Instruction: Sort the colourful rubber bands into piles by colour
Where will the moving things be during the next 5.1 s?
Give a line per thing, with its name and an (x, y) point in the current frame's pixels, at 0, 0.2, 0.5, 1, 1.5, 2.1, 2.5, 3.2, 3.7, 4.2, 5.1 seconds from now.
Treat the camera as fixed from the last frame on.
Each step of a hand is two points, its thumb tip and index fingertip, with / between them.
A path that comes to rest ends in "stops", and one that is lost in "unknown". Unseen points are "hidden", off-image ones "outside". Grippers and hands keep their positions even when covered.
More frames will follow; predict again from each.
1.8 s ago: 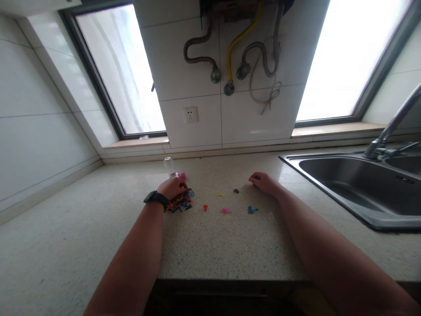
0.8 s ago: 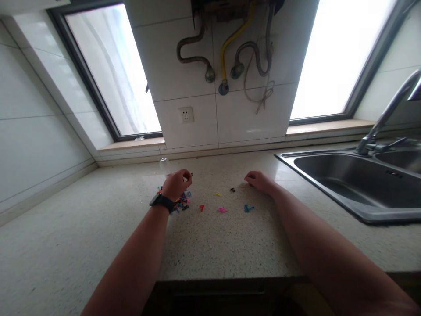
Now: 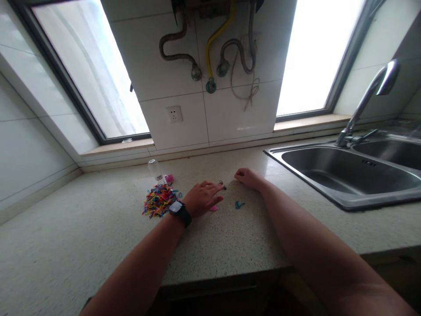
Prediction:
blue rubber band: (180, 195) (180, 195) (180, 195) (180, 195) (180, 195) (180, 195) (180, 195) (181, 197) (197, 183) (237, 199) (239, 203)
left hand: (223, 199)/(225, 186) (224, 202)/(227, 188) (224, 204)/(227, 188) (219, 198)/(222, 185) (199, 183)/(201, 183) (176, 173)/(176, 184) (174, 170)/(176, 181) (176, 171)/(179, 182) (175, 173)/(177, 184) (177, 174)/(179, 185) (179, 175)/(179, 185)
right hand: (236, 177)/(236, 178) (236, 177)/(236, 178) (235, 177)/(235, 178) (235, 178)/(235, 179) (235, 178)/(235, 179) (206, 187)/(203, 187) (184, 202)/(178, 200) (185, 203)/(180, 200) (197, 185)/(196, 183) (239, 198)/(237, 196) (236, 171)/(236, 175)

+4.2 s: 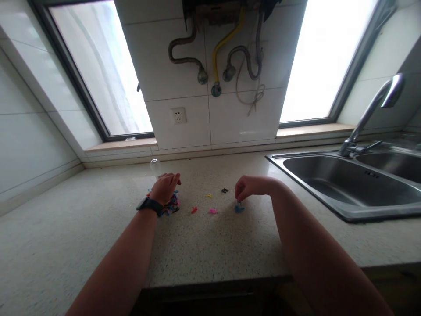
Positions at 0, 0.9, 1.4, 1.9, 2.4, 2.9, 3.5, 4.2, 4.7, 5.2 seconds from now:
blue rubber band: hidden hidden hidden (175, 189) (216, 193) (239, 207) (243, 209) hidden hidden hidden
left hand: (179, 175)/(180, 186) (180, 176)/(180, 186) (174, 187)/(174, 188) (174, 189)/(175, 191) (214, 194)/(215, 194) (235, 211)/(241, 207) (243, 225)/(246, 222) (249, 284)/(253, 275) (234, 290)/(228, 287) unknown
right hand: (239, 202)/(237, 200) (238, 175)/(237, 179) (238, 177)/(236, 180) (237, 178)/(236, 180) (237, 178)/(235, 180) (236, 179)/(234, 182) (235, 180)/(234, 183) (226, 181)/(226, 182) (193, 199)/(187, 196) (183, 207)/(177, 206)

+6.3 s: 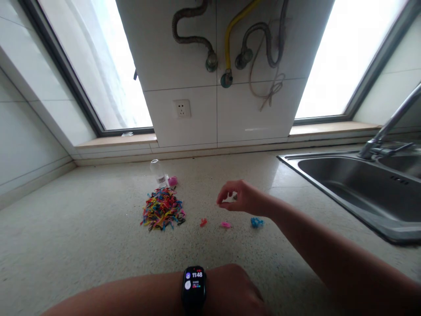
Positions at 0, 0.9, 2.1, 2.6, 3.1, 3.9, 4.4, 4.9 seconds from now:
pink rubber band: (218, 205) (227, 225) hidden hidden hidden hidden hidden hidden
black rubber band: hidden hidden hidden (184, 221) (184, 216) (192, 212) (202, 220) (215, 210)
left hand: outside outside (181, 214)/(178, 216) (184, 218)/(178, 217) (182, 214)/(176, 215) (186, 215)/(184, 215) (195, 217)/(193, 223) (205, 220)/(217, 213)
right hand: (221, 208)/(218, 206) (233, 202)/(230, 203) (242, 182)/(239, 183) stops

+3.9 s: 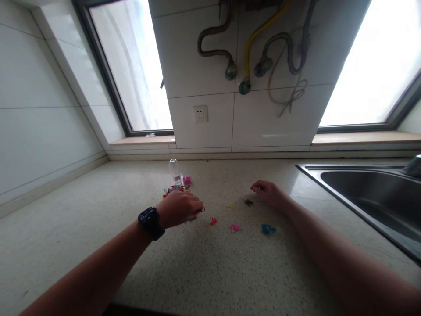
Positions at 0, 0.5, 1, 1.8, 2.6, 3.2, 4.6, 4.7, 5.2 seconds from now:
black rubber band: (203, 210) (213, 218) (226, 209) (251, 203) (259, 207) (260, 208) (251, 203) hidden hidden
left hand: (198, 211)/(196, 212) (207, 214)/(204, 219) (216, 218)/(228, 213) (242, 227)/(251, 203) (257, 223)/(257, 204) (262, 240)/(265, 213) outside/(260, 303) outside/(260, 304) outside/(256, 310)
right hand: (253, 188)/(251, 190) (253, 188)/(251, 190) (253, 189)/(251, 190) (251, 189)/(249, 191) (254, 186)/(251, 188) (254, 186)/(251, 187) (255, 195)/(256, 197) (256, 192)/(257, 195) (246, 195)/(244, 194)

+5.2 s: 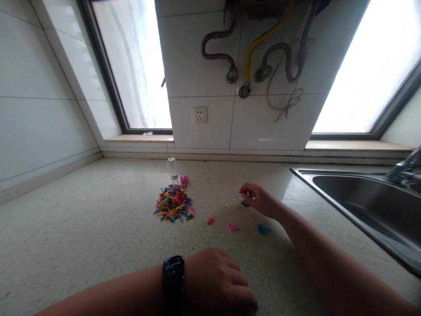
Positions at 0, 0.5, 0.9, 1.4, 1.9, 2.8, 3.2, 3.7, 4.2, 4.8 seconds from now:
pink rubber band: (192, 211) (192, 211) (191, 210) (230, 221) (232, 226) hidden hidden hidden hidden hidden
yellow rubber band: hidden hidden hidden hidden hidden hidden hidden hidden (179, 194) (206, 202)
left hand: outside/(252, 308) outside/(251, 307) outside/(250, 307) outside/(250, 309) outside/(249, 311) (197, 207)/(200, 206) (177, 210)/(174, 207) (181, 200)/(177, 200) (181, 196)/(176, 197) (207, 201)/(204, 203)
right hand: (243, 195)/(241, 195) (198, 206)/(200, 206) (196, 209)/(197, 210) (231, 219)/(232, 222) (240, 208)/(241, 212) (257, 193)/(255, 196) stops

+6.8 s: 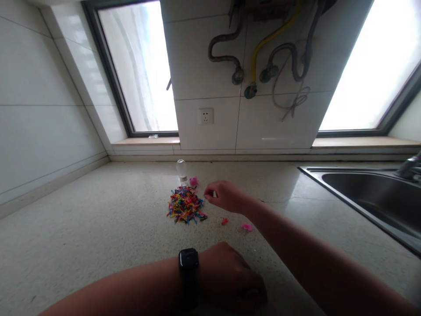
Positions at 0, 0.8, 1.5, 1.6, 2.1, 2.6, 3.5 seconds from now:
yellow rubber band: hidden hidden (184, 205) (186, 202) (250, 197) (238, 205) (238, 207)
right hand: (209, 198)/(208, 198) (192, 205)/(193, 203) (184, 206)/(185, 205) (188, 203)/(189, 202) (249, 195)/(249, 195) (242, 205)/(241, 204) (265, 193)/(263, 195)

